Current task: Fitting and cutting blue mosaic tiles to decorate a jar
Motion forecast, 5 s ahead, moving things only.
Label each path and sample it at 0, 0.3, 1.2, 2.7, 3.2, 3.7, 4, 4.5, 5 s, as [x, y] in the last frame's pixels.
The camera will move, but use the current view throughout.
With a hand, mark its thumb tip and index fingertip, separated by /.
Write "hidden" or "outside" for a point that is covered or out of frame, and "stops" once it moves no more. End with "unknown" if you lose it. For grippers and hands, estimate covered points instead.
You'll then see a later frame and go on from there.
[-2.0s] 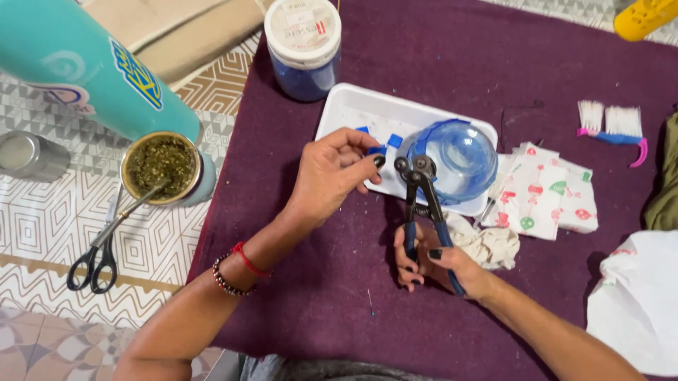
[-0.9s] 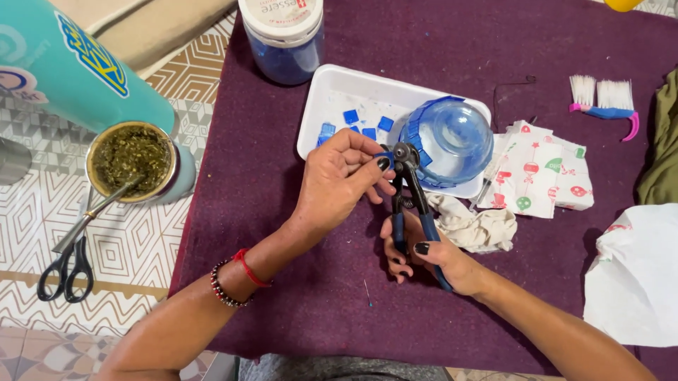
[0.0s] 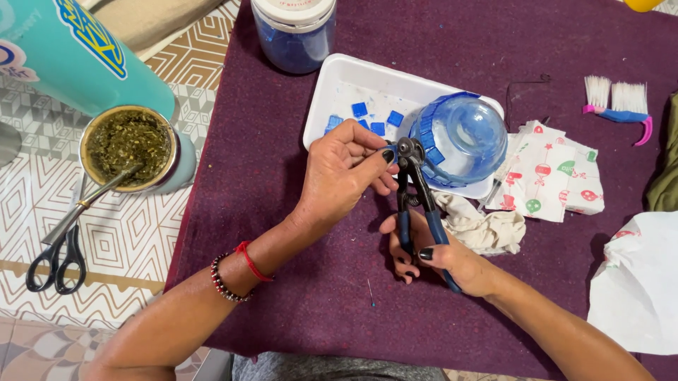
right hand: [419, 256]/[381, 229] [419, 253]/[382, 230] [425, 249]/[383, 227] [417, 234]/[388, 231] [433, 248]/[378, 225] [426, 250]/[382, 226] [430, 251]/[379, 225] [429, 256]/[376, 223] [420, 247]/[383, 225]

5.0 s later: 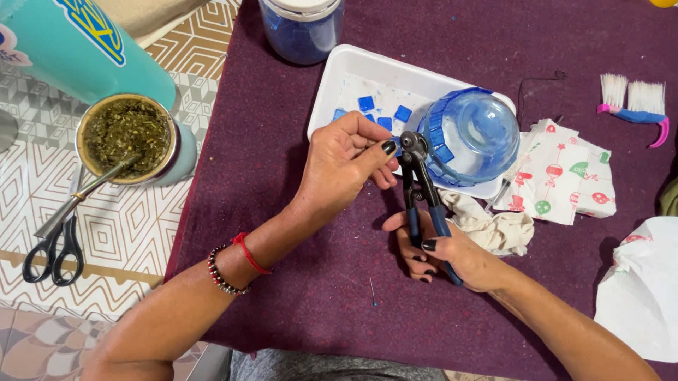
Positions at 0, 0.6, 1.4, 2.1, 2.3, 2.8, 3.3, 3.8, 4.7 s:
blue square mosaic tile: [396, 145] [396, 142] [391, 139] [390, 136] [388, 135] [391, 125] [380, 121] [385, 126] [392, 134]
left hand: [389, 145]/[388, 139] [389, 142]/[387, 137] [386, 139]/[383, 134] [386, 137]/[382, 132] [385, 137]/[382, 133] [391, 132]/[387, 120] [385, 136]/[374, 126] [387, 140]/[379, 109] [392, 137]/[387, 130]
right hand: [426, 247]/[387, 223] [439, 250]/[385, 227] [431, 254]/[385, 226] [434, 253]/[380, 223] [430, 250]/[384, 224] [443, 239]/[392, 222] [443, 244]/[390, 228] [445, 241]/[390, 227] [442, 248]/[392, 230]

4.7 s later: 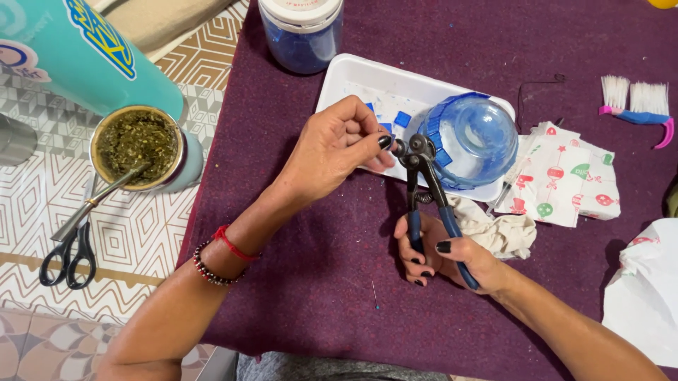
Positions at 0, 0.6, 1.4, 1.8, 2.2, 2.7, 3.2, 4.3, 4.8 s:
left hand: [389, 141]/[384, 134] [384, 135]/[384, 130] [390, 146]/[393, 144] [387, 145]/[394, 145] [388, 148]/[396, 146] [390, 147]/[398, 145] [390, 145]/[395, 143] [384, 138]/[386, 138] [384, 137]/[387, 136]
right hand: [441, 250]/[393, 233] [440, 247]/[393, 231] [427, 251]/[393, 238] [423, 242]/[398, 242] [435, 247]/[395, 239] [429, 238]/[396, 237] [437, 246]/[386, 231] [430, 236]/[390, 226] [444, 227]/[391, 225]

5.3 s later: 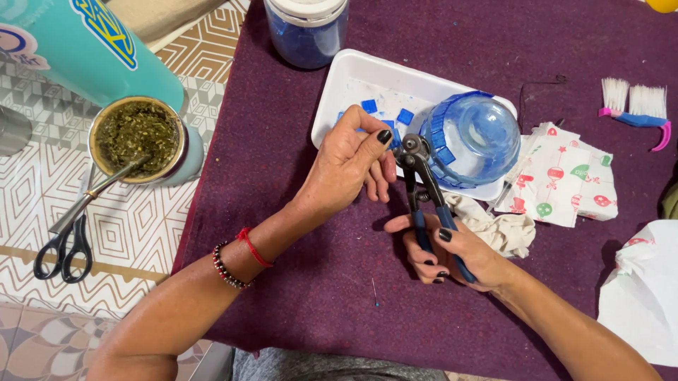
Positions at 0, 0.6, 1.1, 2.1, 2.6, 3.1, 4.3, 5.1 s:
blue-handled tile nippers: [426, 193] [428, 188] [425, 193] [428, 190] [373, 241] [370, 242] [382, 246] [382, 246]
blue square mosaic tile: [394, 139] [391, 122] [383, 123] [385, 124] [390, 116] [401, 134] [460, 178] [457, 168]
left hand: [386, 134]/[389, 136] [368, 118]/[390, 110] [384, 134]/[374, 102] [392, 135]/[383, 118] [384, 132]/[350, 56] [398, 144]/[352, 85] [420, 190]/[435, 163] [398, 183]/[434, 160]
right hand: [434, 233]/[389, 226] [444, 223]/[393, 224] [440, 228]/[390, 225] [442, 229]/[390, 226] [397, 271]/[403, 212] [378, 280]/[400, 211] [466, 184]/[472, 179] [461, 171]/[473, 163]

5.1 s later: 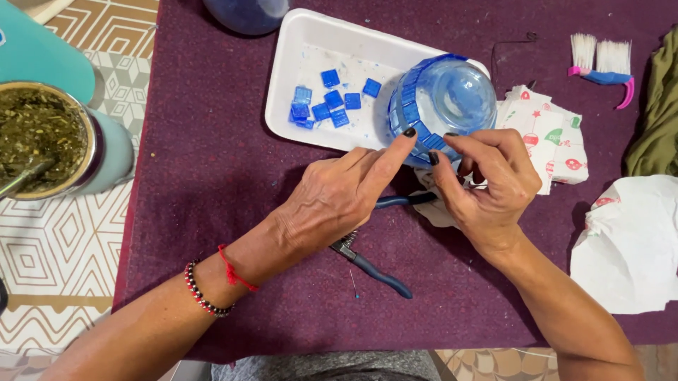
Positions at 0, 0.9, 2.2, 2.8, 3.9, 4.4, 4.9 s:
blue-handled tile nippers: [355, 235] [355, 235] [355, 235] [348, 227] [398, 179] stops
blue square mosaic tile: [434, 143] [433, 144] [398, 172] [330, 75] [361, 114] stops
left hand: [372, 165]/[410, 136] [366, 164]/[402, 129] [399, 184]/[434, 166] [339, 91]/[331, 60] [363, 119]/[359, 112] stops
right hand: [439, 145]/[451, 136] [435, 152]/[450, 131] [422, 202]/[415, 193] [382, 260]/[392, 186] [407, 232]/[378, 219] [409, 243]/[370, 207] [405, 240]/[384, 223]

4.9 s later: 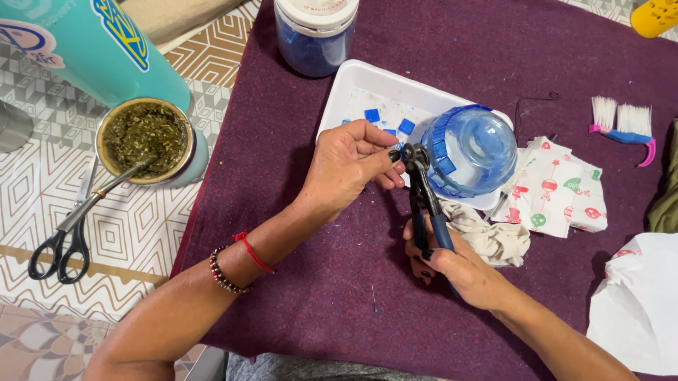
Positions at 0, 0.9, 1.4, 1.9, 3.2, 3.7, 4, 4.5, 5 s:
left hand: [399, 155]/[395, 147] [397, 157]/[397, 146] [394, 155]/[393, 147] [395, 158]/[395, 149] [397, 160]/[398, 151] [398, 162]/[399, 153] [397, 163]/[399, 152] [396, 156]/[396, 129] [400, 163]/[398, 153]
right hand: [427, 261]/[408, 244] [423, 268]/[402, 257] [419, 255]/[405, 244] [424, 257]/[399, 241] [424, 266]/[390, 234] [421, 263]/[392, 239] [418, 261]/[396, 242] [423, 252]/[404, 241] [428, 266]/[393, 240]

